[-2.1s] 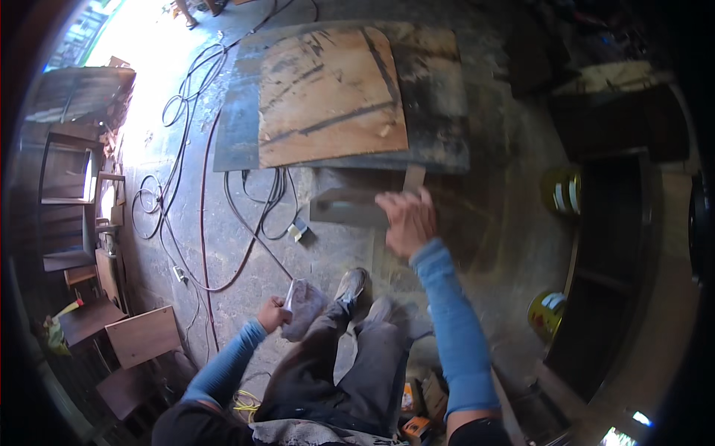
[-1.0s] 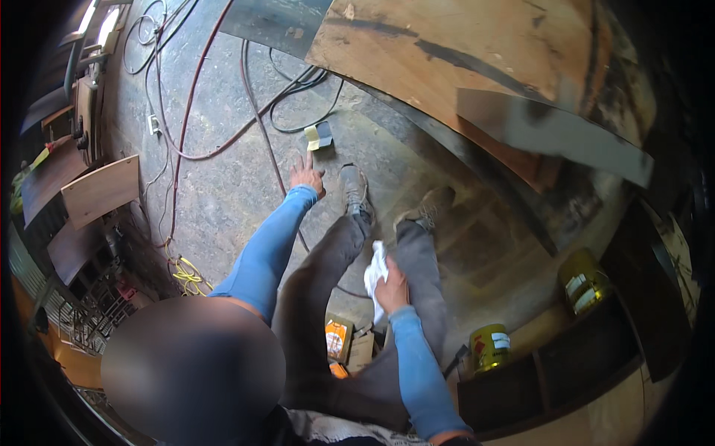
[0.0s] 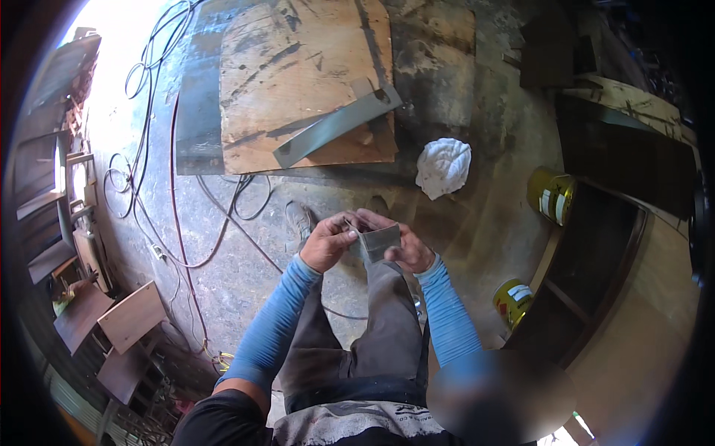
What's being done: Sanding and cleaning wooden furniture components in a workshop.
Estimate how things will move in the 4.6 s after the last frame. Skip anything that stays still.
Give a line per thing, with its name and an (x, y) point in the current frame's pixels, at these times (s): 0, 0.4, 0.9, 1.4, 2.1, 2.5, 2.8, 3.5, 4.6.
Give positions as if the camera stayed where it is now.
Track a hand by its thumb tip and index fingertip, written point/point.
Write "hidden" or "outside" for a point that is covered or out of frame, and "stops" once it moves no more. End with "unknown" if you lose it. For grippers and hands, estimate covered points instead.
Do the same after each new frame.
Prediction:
dark wooden panel with a small brace: (337, 129) (341, 119) (350, 118) (328, 128) (343, 120) (350, 122) (320, 131) (316, 136) (325, 134)
white rag: (444, 167) (444, 167) (444, 167) (444, 167) (444, 167) (444, 167) (444, 167) (439, 167) (254, 153)
folded gray sandpaper: (378, 241) (318, 145) (415, 107) (378, 117) (388, 141) (416, 115) (375, 119) hidden hidden
left hand: (352, 232)/(353, 226) (307, 154)/(297, 128) (323, 143)/(323, 115) (301, 142)/(305, 121) (310, 151)/(312, 121) (312, 153)/(313, 124) (305, 151)/(306, 124) (281, 167)/(280, 138) (285, 166)/(286, 144)
right hand: (382, 244)/(362, 214) (319, 168)/(305, 136) (381, 120)/(381, 89) (358, 137)/(354, 109) (350, 142)/(359, 113) (382, 121)/(403, 98) (351, 128)/(363, 104) (453, 166)/(471, 163) (278, 154)/(277, 137)

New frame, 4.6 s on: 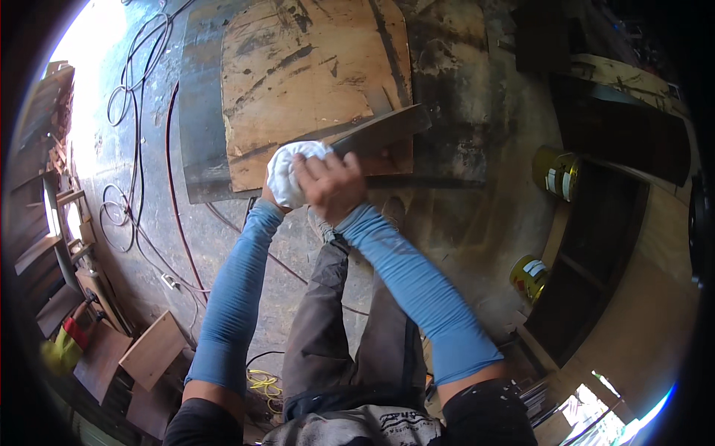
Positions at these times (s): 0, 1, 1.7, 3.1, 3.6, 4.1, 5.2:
dark wooden panel with a small brace: (363, 139) (349, 129) (376, 130) (329, 111) (344, 75) (334, 83) (339, 83)
white rag: (296, 171) (465, 149) stops
folded gray sandpaper: hidden hidden hidden (350, 84) (473, 173) hidden (283, 226)
left hand: (318, 177)/(316, 154) (344, 157)/(339, 115) (345, 157)/(359, 119) (328, 148)/(313, 112) (350, 82)/(327, 54) (322, 70)/(318, 68) (338, 88)/(327, 72)
right hand: (320, 168)/(316, 149) (377, 125)/(368, 90) (423, 119)/(418, 100) (364, 99)/(340, 72) (480, 168)/(481, 167) (326, 122)/(334, 111) (280, 234)/(281, 216)

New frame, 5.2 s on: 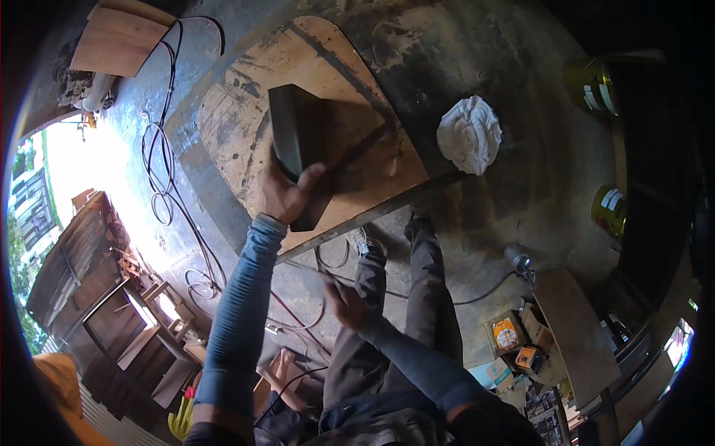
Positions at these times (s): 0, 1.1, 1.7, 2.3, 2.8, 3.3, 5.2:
dark wooden panel with a small brace: (299, 151) (289, 205) (289, 193) (288, 193) (297, 194) (294, 193) hidden
folded gray sandpaper: (326, 281) hidden hidden hidden hidden (436, 236) (113, 187)
left hand: (298, 160)/(286, 145) (244, 183)/(266, 175) (242, 185)/(261, 181) (246, 186)/(253, 179) (254, 195)/(238, 186) (298, 210)/(266, 190) (169, 326)/(174, 322)
right hand: (325, 290)/(323, 272) (281, 168)/(283, 156) (314, 197)/(315, 185) (327, 215)/(326, 201) (343, 248)/(340, 239) (447, 241)/(454, 244) (108, 185)/(112, 181)

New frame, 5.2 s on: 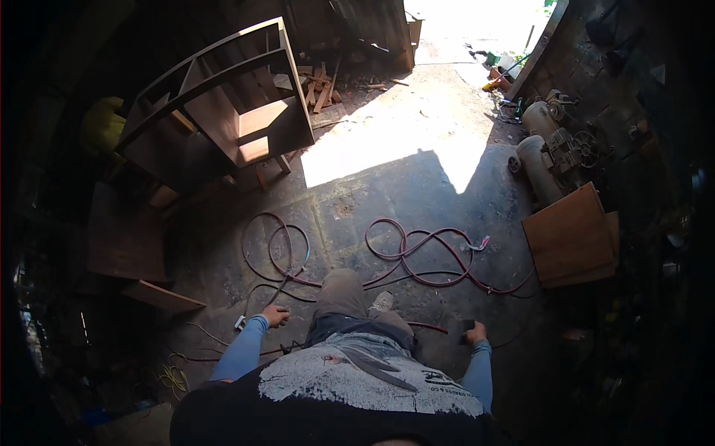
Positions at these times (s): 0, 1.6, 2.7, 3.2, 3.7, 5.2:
folded gray sandpaper: (460, 330) (501, 69) (399, 13) (397, 14) (395, 14) (427, 72)
H-shaped wooden component: hidden (414, 23) (401, 23) (398, 40) (409, 20) (482, 82)
left hand: (288, 314)/(289, 314) (428, 64)/(424, 68) (418, 42)/(412, 47) (409, 49)/(403, 53) (422, 30)/(418, 33) (495, 94)/(510, 99)
right hand: (466, 332)/(466, 324) (509, 67)/(503, 67) (398, 18)/(396, 19) (397, 40)/(393, 40) (405, 21)/(400, 22) (457, 84)/(446, 88)

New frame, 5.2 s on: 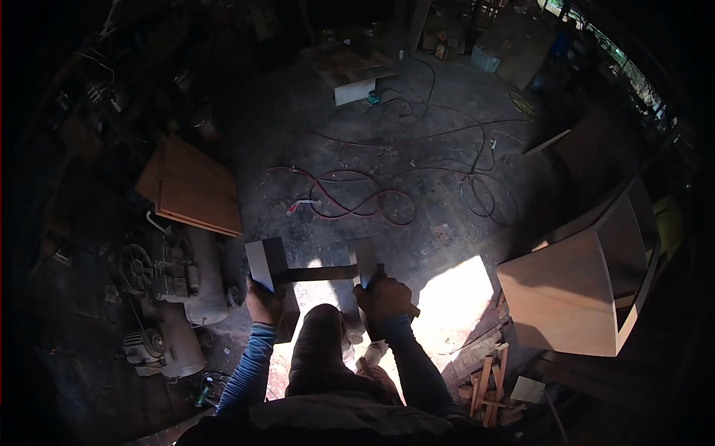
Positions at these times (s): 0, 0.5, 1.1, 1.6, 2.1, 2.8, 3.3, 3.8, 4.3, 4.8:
folded gray sandpaper: (411, 310) (441, 124) (419, 55) (405, 58) (402, 53) (433, 58) (428, 55) (454, 36) (482, 39) (500, 40)
H-shaped wooden component: (316, 274) (367, 93) (372, 41) (369, 53) (369, 47) (368, 53) (378, 43) hidden hidden hidden
left hand: (283, 287)/(259, 272) (340, 112)/(319, 104) (355, 53)/(340, 48) (355, 67)/(340, 65) (375, 59)/(361, 54) (386, 61)/(377, 62) (409, 48)/(405, 49) (450, 34)/(450, 38) (480, 37)/(479, 39) (500, 39)/(499, 40)
right hand: (358, 289)/(377, 284) (401, 109)/(415, 116) (392, 53)/(401, 55) (384, 58)/(391, 59) (390, 48)/(391, 52) (421, 57)/(423, 59) (421, 51)/(422, 55) (459, 36)/(459, 39) (487, 39)/(486, 40) (527, 101)/(528, 104)

